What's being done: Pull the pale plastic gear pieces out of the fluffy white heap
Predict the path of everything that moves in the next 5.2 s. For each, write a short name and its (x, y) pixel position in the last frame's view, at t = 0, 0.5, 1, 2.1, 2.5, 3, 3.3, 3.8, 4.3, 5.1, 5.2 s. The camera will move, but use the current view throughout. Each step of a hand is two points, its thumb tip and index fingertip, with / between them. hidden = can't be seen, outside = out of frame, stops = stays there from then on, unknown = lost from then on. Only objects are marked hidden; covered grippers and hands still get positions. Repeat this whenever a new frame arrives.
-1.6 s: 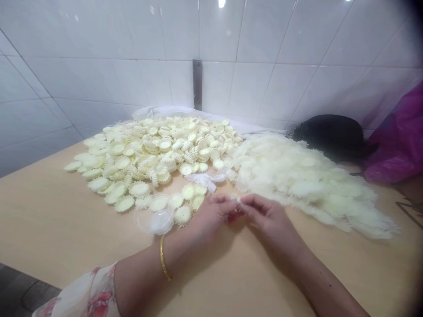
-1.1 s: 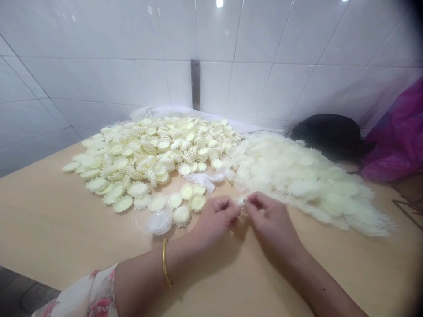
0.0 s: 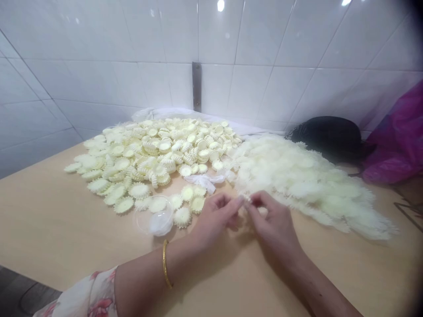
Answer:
thin stack of pale gear-shaped petals: (246, 203) (239, 204) (227, 197) (243, 206) (261, 197) (246, 202) (242, 206) (246, 210) (240, 206) (230, 199) (227, 196)
left hand: (245, 198)/(241, 212) (242, 203)/(237, 216) (231, 195)/(228, 205) (241, 203)/(238, 209) (227, 216)/(230, 223) (239, 196)/(241, 200) (240, 203)/(237, 209) (245, 201)/(243, 211) (236, 193)/(234, 206) (234, 195)/(230, 206) (232, 193)/(227, 203)
right hand: (248, 203)/(250, 211) (244, 204)/(248, 215) (277, 186)/(280, 197) (246, 198)/(248, 210) (267, 184)/(272, 201) (249, 196)/(254, 210) (244, 200)/(247, 211) (243, 208)/(250, 216) (244, 200)/(247, 212) (269, 185)/(270, 197) (270, 185)/(271, 197)

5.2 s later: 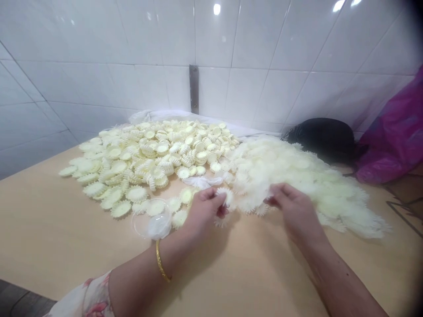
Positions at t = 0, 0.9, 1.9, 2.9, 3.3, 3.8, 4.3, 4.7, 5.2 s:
thin stack of pale gear-shaped petals: (225, 198) (237, 211) (241, 209) (243, 212) (243, 213) (242, 209) (239, 206) (245, 205) (240, 210)
left hand: (230, 195)/(225, 205) (240, 199)/(228, 216) (239, 207)/(236, 205) (245, 212)/(240, 210) (242, 211)/(241, 201) (239, 208)/(237, 209) (233, 201)/(233, 205) (228, 209)/(245, 196) (233, 212)/(241, 212)
right hand: (268, 187)/(269, 199) (238, 211)/(239, 215) (241, 203)/(249, 216) (243, 204)/(251, 219) (240, 205)/(245, 220) (244, 204)/(245, 213) (245, 203)/(250, 214) (249, 200)/(251, 210) (241, 206)/(245, 214)

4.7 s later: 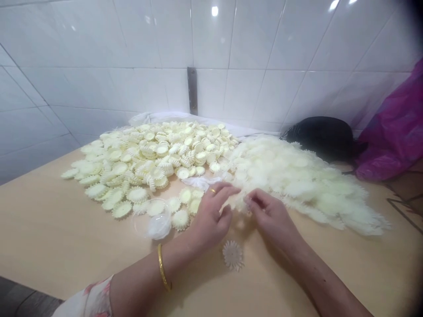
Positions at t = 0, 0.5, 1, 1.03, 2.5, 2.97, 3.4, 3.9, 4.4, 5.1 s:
thin stack of pale gear-shaped petals: (243, 203) (238, 209) (249, 208) (250, 208) (242, 205) (242, 206) (246, 203) (245, 207) stops
left hand: (226, 208)/(242, 195) (231, 211)/(239, 210) (247, 211)/(255, 216) (249, 212)/(257, 217) (243, 202)/(235, 209) (241, 206)/(240, 214) (241, 201)/(241, 202) (243, 207)/(238, 207) (238, 195)/(234, 207) (245, 211)/(238, 210)
right hand: (247, 199)/(249, 209) (239, 205)/(243, 212) (246, 204)/(248, 209) (246, 205)/(249, 209) (243, 197)/(239, 200) (243, 198)/(254, 212) (249, 192)/(260, 213) (245, 196)/(252, 215) (247, 198)/(244, 203) (241, 201)/(242, 205)

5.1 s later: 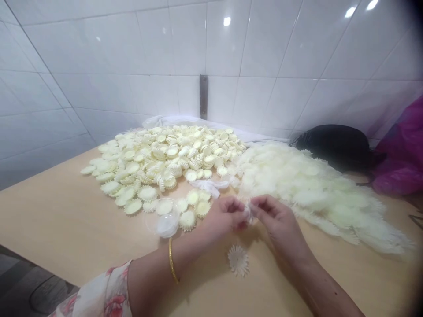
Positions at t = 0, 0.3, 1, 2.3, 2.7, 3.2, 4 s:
left hand: (252, 217)/(245, 215) (253, 221)/(249, 217) (228, 190)/(229, 198) (221, 272)/(224, 276) (222, 278)/(218, 281) (214, 275)/(214, 277) (205, 276)/(206, 279)
right hand: (248, 205)/(250, 210) (247, 207)/(248, 208) (262, 206)/(261, 208) (238, 194)/(237, 183) (234, 203)/(233, 193) (221, 195)/(215, 189) (204, 212)/(203, 213)

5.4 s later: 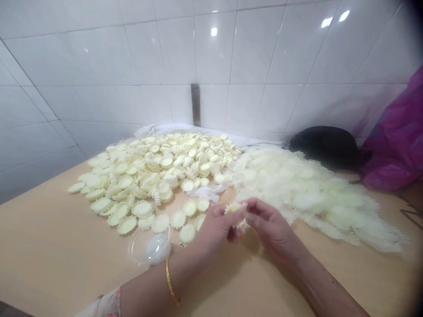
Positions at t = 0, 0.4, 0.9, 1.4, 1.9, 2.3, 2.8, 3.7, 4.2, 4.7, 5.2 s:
thick yellow gear-shaped petal stack: (238, 217) (238, 224) (245, 224) (247, 224) (243, 262) stops
pale yellow gear-shaped petal stack: (235, 209) (240, 215) (252, 211) (253, 210) (267, 201) (251, 215) (244, 221) (244, 222) (241, 219) (240, 214) (238, 213)
left hand: (247, 209)/(242, 218) (240, 203)/(243, 225) (247, 209)/(247, 231) (248, 213)/(238, 238) (244, 259)/(229, 259) (251, 218)/(244, 224) (243, 215)/(238, 225) (245, 211)/(244, 213) (243, 217)/(237, 222) (237, 212)/(234, 220) (236, 211)/(234, 218)
right hand: (246, 211)/(241, 211) (245, 215)/(245, 216) (258, 205)/(257, 215) (256, 201)/(261, 212) (268, 194)/(271, 202) (254, 205)/(257, 215) (245, 212)/(245, 223) (243, 215)/(257, 227) (239, 227)/(254, 234) (250, 211)/(252, 222) (266, 201)/(261, 202)

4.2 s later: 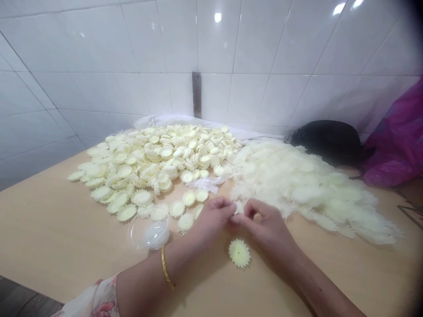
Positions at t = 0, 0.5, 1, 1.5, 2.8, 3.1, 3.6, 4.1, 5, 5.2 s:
right hand: (236, 216)/(251, 224) (248, 202)/(250, 212) (265, 193)/(260, 193) (245, 204)/(249, 214) (247, 204)/(244, 208) (240, 212)/(236, 214) (247, 205)/(243, 212) (250, 201)/(249, 211) (245, 203)/(251, 216) (249, 200)/(260, 215)

